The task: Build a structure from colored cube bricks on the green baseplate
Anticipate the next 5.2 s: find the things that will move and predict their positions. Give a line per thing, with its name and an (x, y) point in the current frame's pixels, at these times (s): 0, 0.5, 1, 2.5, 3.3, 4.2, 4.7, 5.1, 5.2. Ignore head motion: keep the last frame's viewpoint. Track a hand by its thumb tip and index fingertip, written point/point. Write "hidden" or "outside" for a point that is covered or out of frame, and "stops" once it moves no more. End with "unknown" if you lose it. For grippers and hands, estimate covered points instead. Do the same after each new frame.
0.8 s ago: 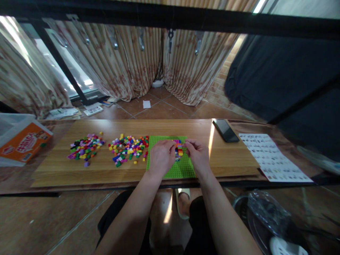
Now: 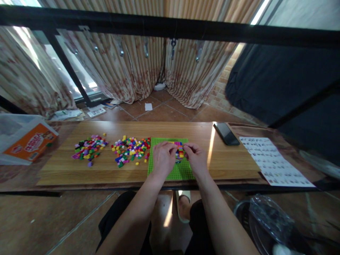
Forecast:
blue-purple brick: hidden hidden hidden (157, 143) hidden hidden hidden (172, 150) (172, 150)
left hand: (176, 149)/(179, 150) (157, 142)/(160, 140) (118, 151)/(121, 147) (155, 144)/(157, 142) (177, 150)/(180, 152) (178, 155)/(179, 151) (175, 155)/(179, 148) (154, 145)/(157, 142) (146, 144)/(149, 141)

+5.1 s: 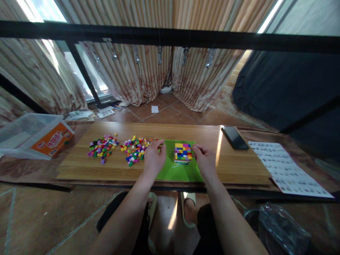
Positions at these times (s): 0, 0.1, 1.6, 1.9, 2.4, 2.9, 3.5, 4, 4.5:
yellow cube brick: hidden hidden hidden hidden hidden hidden (166, 150) (172, 149) (183, 146)
left hand: (164, 146)/(166, 142) (156, 145)/(158, 142) (134, 156)/(138, 154) (134, 155)/(139, 154) (138, 157)/(142, 153) (145, 150)/(147, 146) (168, 154)/(167, 147) (168, 159)/(167, 153) (144, 153)/(147, 151)
right hand: (193, 147)/(192, 147) (193, 147)/(192, 147) (192, 148)/(191, 148) (192, 148)/(192, 148) (192, 148)/(192, 148) (192, 147)/(192, 147) (167, 153)/(166, 151) (172, 150)/(171, 153) (185, 147)/(183, 145)

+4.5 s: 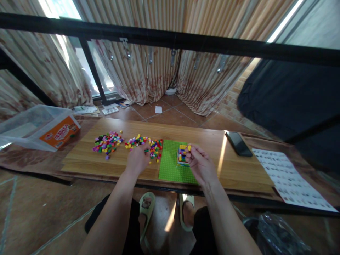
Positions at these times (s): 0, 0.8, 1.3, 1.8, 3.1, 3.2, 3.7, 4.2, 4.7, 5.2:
yellow cube brick: (189, 148) (198, 149) (197, 150) (190, 154) hidden hidden hidden hidden hidden hidden
left hand: (148, 152)/(151, 150) (174, 159)/(177, 155) unknown
right hand: (191, 148)/(189, 147) (199, 149)/(198, 149) (197, 152)/(197, 151) (191, 155)/(190, 154) (190, 154)/(195, 153) (190, 153)/(195, 153) (190, 152)/(196, 156) (201, 148)/(204, 156) (192, 152)/(194, 158) (159, 166)/(158, 165)

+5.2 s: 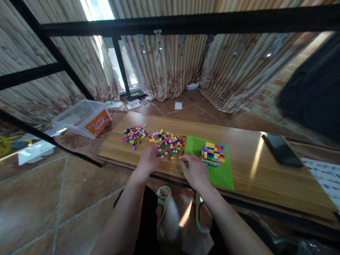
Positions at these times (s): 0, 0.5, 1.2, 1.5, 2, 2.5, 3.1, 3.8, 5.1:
dark green cube brick: hidden hidden hidden hidden (168, 143) (188, 146) (204, 150) (219, 153) hidden
left hand: (159, 157)/(159, 155) (154, 154)/(158, 149) (161, 148)/(163, 146) (165, 147)/(165, 145) (169, 147)/(170, 147) (189, 150)/(189, 150) (205, 153)/(204, 153) (217, 156)/(220, 157) (215, 160)/(222, 157)
right hand: (182, 162)/(180, 160) (176, 157)/(174, 156) (175, 156)/(171, 155) (176, 156)/(172, 157) (181, 153)/(177, 152) (190, 149)/(188, 147) (236, 146)/(235, 145) (237, 148)/(236, 147) (231, 149)/(229, 148)

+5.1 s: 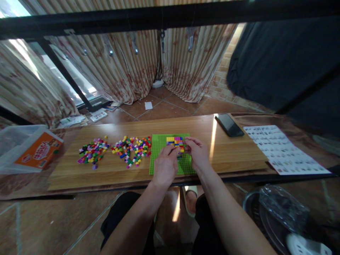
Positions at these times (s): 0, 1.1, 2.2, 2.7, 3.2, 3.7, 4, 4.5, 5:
small pink brick: (185, 140) (174, 140) (187, 139) (187, 139) (183, 141) (179, 141) hidden hidden hidden
left hand: (176, 154)/(182, 149) (174, 144)/(176, 147) (174, 149)/(175, 152) (176, 148)/(175, 153) (176, 147)/(173, 147) (176, 145)/(170, 143) (176, 144)/(170, 145) (172, 144)/(168, 144) (153, 141)/(153, 142)
right hand: (186, 140)/(186, 139) (177, 146)/(176, 143) (189, 137)/(187, 139) (189, 138)/(187, 139) (183, 140)/(183, 141) (180, 140)/(180, 139) (180, 141)/(180, 139) (180, 138)/(180, 140) (178, 141)/(181, 139)

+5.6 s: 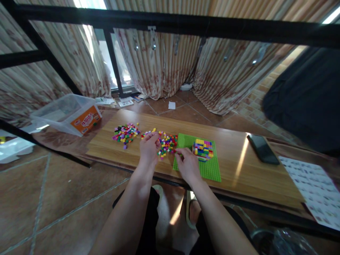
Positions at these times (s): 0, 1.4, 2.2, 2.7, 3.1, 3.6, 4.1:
left hand: (161, 134)/(158, 136) (200, 153)/(205, 153) (205, 159)/(209, 156) (204, 160)/(208, 155) (176, 146)/(179, 146) (173, 151)/(176, 149) (172, 151)/(174, 151)
right hand: (177, 154)/(173, 152) (210, 153)/(206, 153) (212, 150)/(212, 148) (207, 150)/(207, 147) (209, 149)/(208, 147) (215, 147)/(210, 149) (217, 147)/(212, 149)

